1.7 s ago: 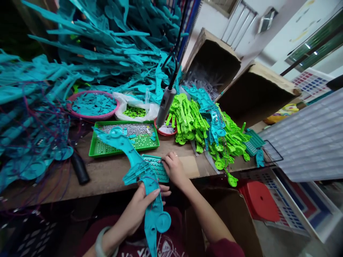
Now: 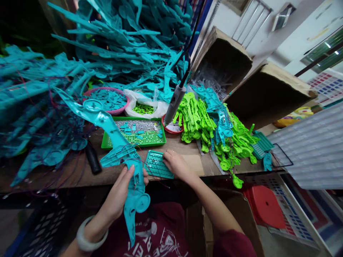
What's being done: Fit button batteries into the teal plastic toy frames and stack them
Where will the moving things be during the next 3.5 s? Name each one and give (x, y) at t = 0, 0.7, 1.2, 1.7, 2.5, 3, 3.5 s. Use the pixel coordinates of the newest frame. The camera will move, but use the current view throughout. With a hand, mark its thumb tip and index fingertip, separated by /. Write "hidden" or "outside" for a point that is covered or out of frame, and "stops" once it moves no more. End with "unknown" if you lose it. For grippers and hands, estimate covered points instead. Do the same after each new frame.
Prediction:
teal plastic toy frame: (122, 150) (130, 146) (110, 151) (118, 148) (130, 150) (144, 155) (136, 160)
small silver button battery: hidden (146, 178) (133, 182) (135, 178) (144, 188) (150, 195) (140, 201)
left hand: (137, 165)/(144, 170) (138, 166)/(144, 167) (126, 170)/(140, 172) (129, 164)/(139, 167) (140, 177)/(142, 170) (145, 183)/(152, 178) (136, 180)/(141, 178)
right hand: (164, 159)/(164, 161) (151, 181)/(145, 179) (155, 162)/(154, 160) (152, 164)/(151, 165) (148, 183)/(144, 183) (148, 187)/(145, 178) (142, 190)/(134, 187)

